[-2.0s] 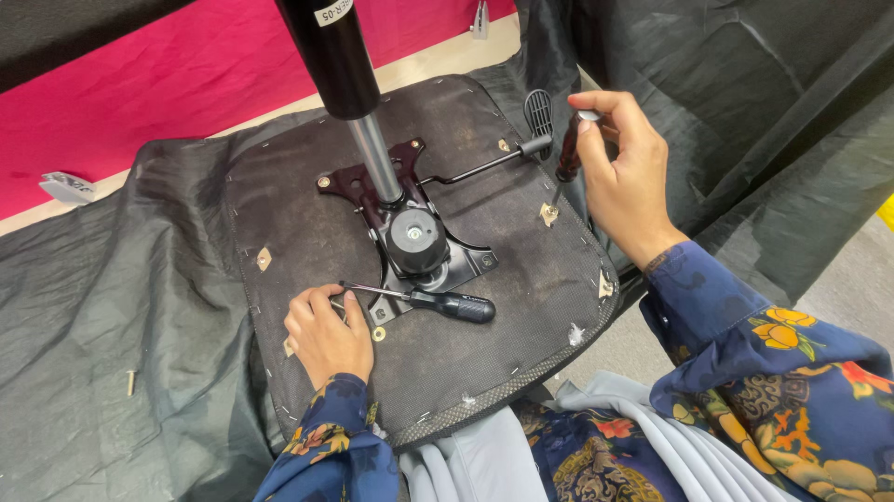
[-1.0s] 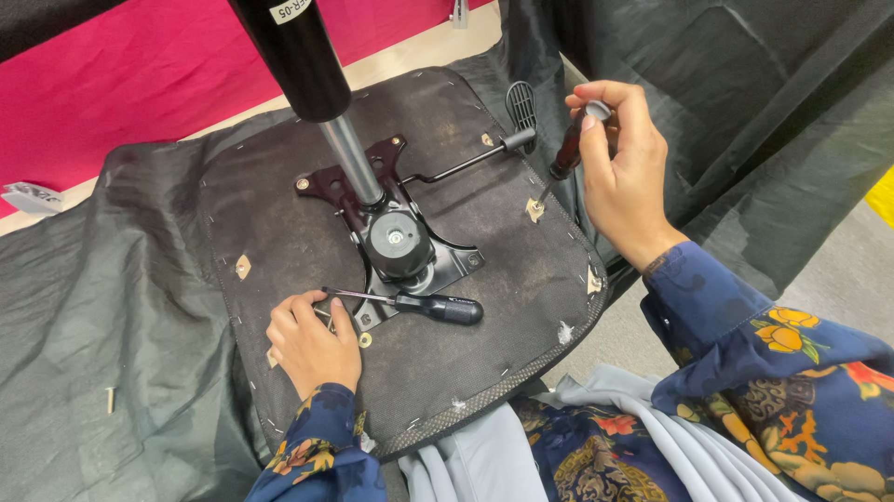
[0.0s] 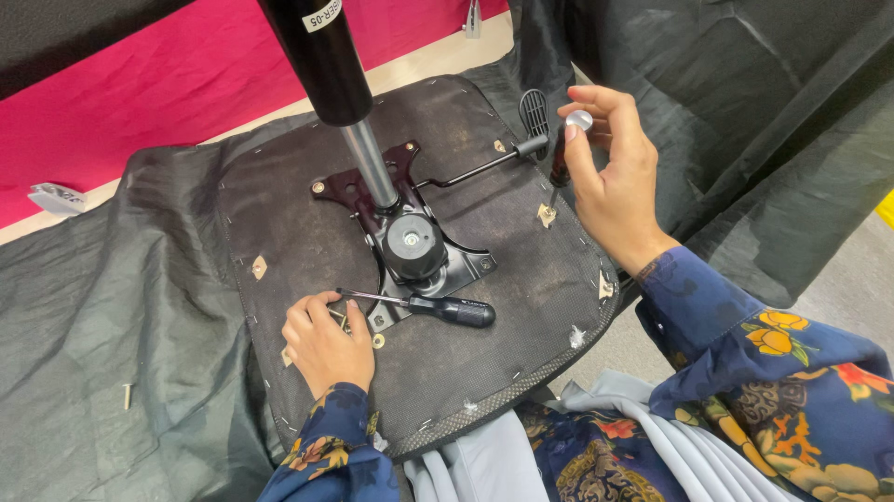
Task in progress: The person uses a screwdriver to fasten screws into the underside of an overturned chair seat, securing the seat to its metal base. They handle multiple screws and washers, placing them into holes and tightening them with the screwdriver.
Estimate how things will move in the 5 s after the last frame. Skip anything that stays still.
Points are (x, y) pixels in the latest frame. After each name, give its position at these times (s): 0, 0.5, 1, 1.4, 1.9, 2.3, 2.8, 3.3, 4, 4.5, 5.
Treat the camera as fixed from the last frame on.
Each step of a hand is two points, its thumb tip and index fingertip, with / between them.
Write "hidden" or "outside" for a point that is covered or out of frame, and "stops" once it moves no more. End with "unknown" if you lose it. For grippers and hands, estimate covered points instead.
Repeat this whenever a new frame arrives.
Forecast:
red and black handled screwdriver: (562, 170) (561, 177) (566, 179) (565, 183) (573, 179) (581, 176) (573, 174) (571, 179) (560, 191) (571, 188) (575, 184)
brass screw: (546, 213) (547, 215) (547, 217) (547, 220) (549, 220) stops
right hand: (575, 127)/(576, 101) (565, 139)/(567, 111) (577, 134)/(574, 115) (564, 147)/(577, 127) (580, 134)/(592, 116) (614, 120)/(610, 100) (596, 123)/(587, 110) (590, 129)/(582, 111) (561, 163)/(565, 140) (585, 147)/(581, 119) (599, 142)/(589, 114)

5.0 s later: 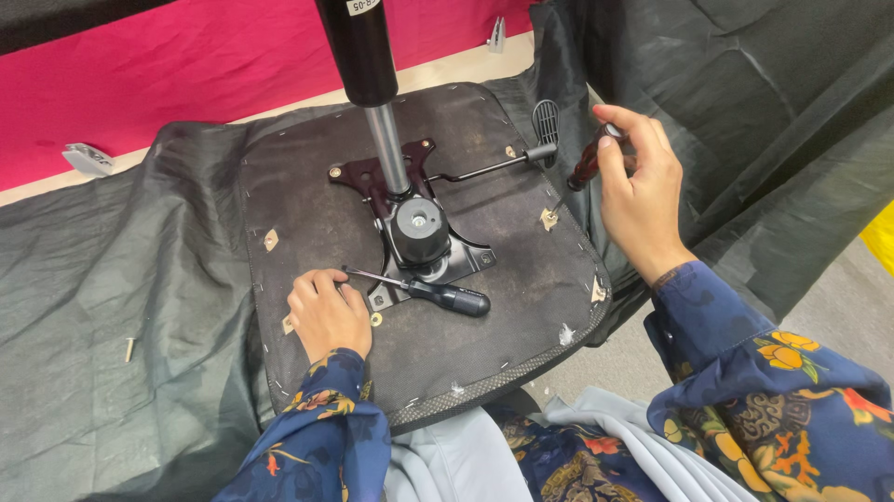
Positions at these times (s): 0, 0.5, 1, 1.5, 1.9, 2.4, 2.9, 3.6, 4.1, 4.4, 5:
right hand: (605, 139)/(599, 113) (599, 135)/(595, 114) (602, 134)/(593, 115) (596, 132)/(593, 115) (576, 133)/(578, 117) (568, 142)/(572, 127) (574, 141)/(579, 130) (587, 130)/(589, 106) (576, 128)/(577, 115) (586, 132)/(584, 114) (569, 137)/(571, 117)

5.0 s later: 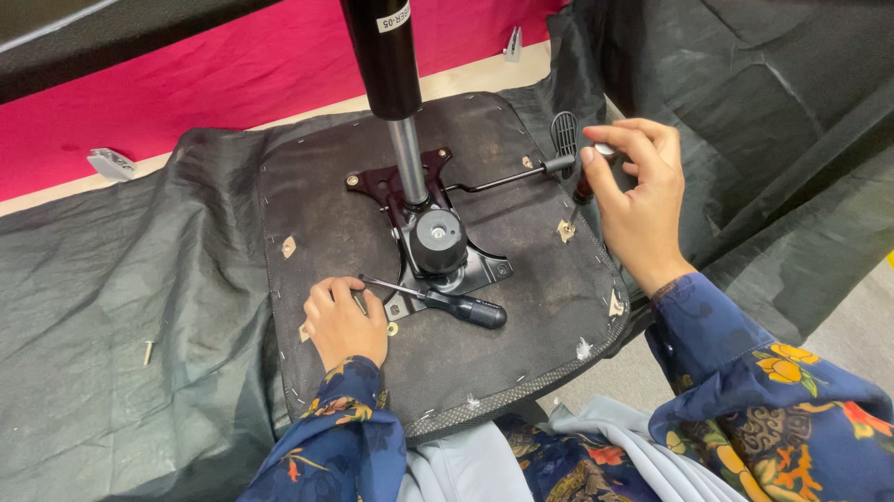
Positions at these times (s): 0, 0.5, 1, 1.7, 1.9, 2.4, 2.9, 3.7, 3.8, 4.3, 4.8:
red and black handled screwdriver: (584, 191) (589, 190) (594, 187) (589, 186) (587, 187) (584, 190) (586, 196) (620, 183) (643, 173) (628, 205) (571, 192)
right hand: (588, 150)/(591, 130) (606, 143)/(602, 129) (614, 142)/(606, 125) (594, 146)/(604, 130) (594, 142)/(597, 117) (586, 151)/(592, 135) (586, 156)/(595, 140) (655, 137)/(669, 120) (711, 127)/(724, 135) (604, 247)/(602, 221) (558, 228)/(582, 222)

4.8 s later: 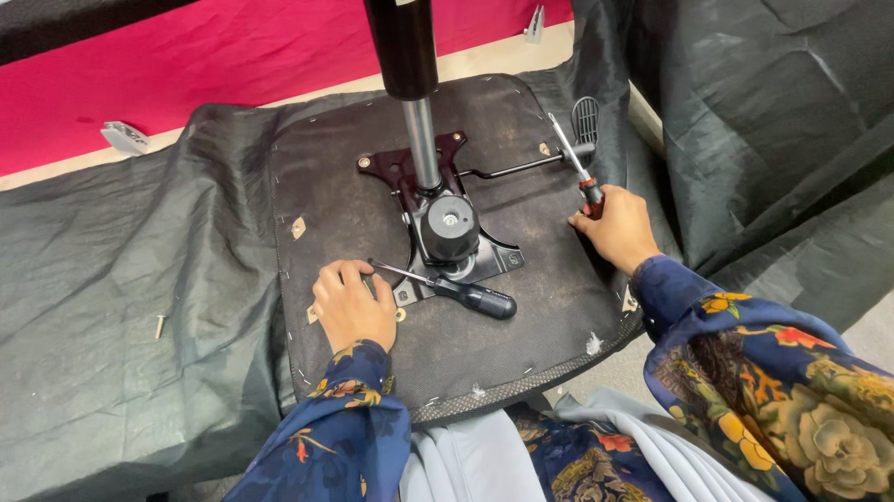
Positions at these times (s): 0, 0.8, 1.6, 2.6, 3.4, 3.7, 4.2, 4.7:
red and black handled screwdriver: (587, 183) (601, 177) (598, 178) (580, 177) (592, 164) (603, 169) (571, 228) (561, 232)
brass screw: (583, 222) (584, 222) (585, 217) hidden (583, 218) (583, 215) (514, 267) (505, 272)
right hand: (571, 219)/(596, 214) (582, 220)/(608, 218) (581, 220)/(604, 215) (577, 218)/(590, 209) (582, 220)/(603, 203) (581, 219)/(604, 209) (532, 268)/(551, 257) (523, 272)/(545, 263)

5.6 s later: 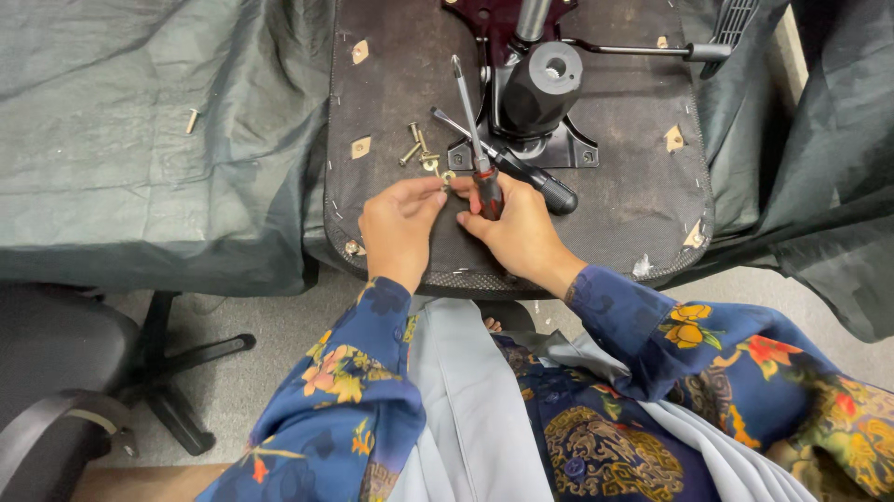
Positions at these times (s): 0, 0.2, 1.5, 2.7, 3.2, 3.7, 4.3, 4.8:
red and black handled screwdriver: (481, 162) (476, 170) (436, 192) (417, 201) stops
left hand: (440, 197)/(436, 182) (428, 180)/(426, 166) (373, 242)/(352, 252) (367, 250)/(363, 241) (364, 250)/(361, 237) (372, 246)/(357, 248) (369, 243)/(349, 261) (371, 253)/(351, 249)
right hand: (462, 218)/(473, 200) (458, 223)/(457, 182) (424, 221)/(434, 227) (415, 233)/(426, 228) (415, 231)/(426, 228) (414, 237)/(433, 238) (417, 234)/(429, 236) (418, 241)/(431, 244)

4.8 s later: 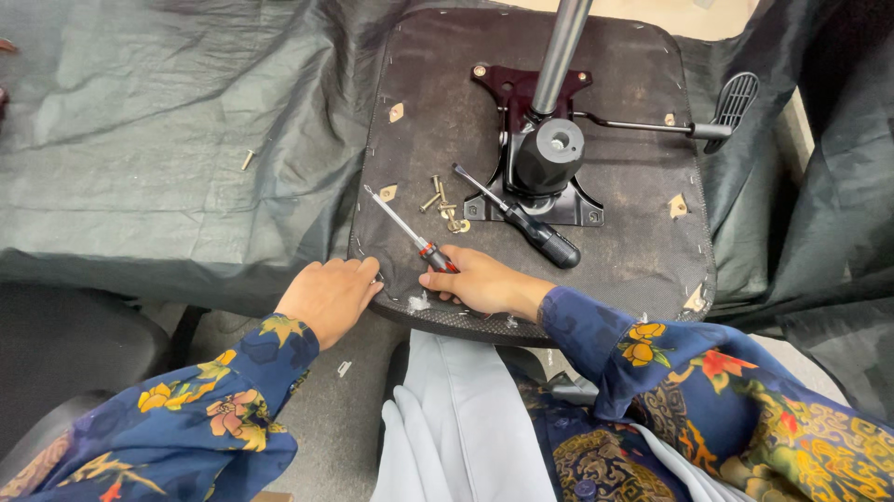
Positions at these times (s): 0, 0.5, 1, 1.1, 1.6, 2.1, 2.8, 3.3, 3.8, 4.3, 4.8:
red and black handled screwdriver: (423, 247) (424, 249) (424, 249) (425, 248) (435, 247) (406, 241) (341, 254) (327, 239) (278, 248) (278, 266) (296, 254)
brass screw: hidden hidden hidden hidden (377, 283) (374, 281) (354, 280) (351, 280) (344, 289) hidden hidden
left hand: (379, 287)/(363, 282) (377, 287)/(359, 282) (379, 280)/(363, 294) (380, 279)/(366, 295) (392, 285)/(371, 281) (373, 294)/(381, 274) (378, 292)/(379, 270) (381, 290)/(372, 275) (382, 299)/(372, 283) (380, 299)/(373, 272) (371, 296)/(370, 281)
right hand: (422, 279)/(434, 283) (424, 282)/(436, 286) (418, 281)/(434, 287) (419, 280)/(433, 284) (421, 273)/(434, 278) (414, 253)/(413, 212) (338, 264)/(342, 227) (298, 246)/(294, 198) (259, 257)/(257, 213) (264, 274)/(258, 236) (281, 261)/(271, 217)

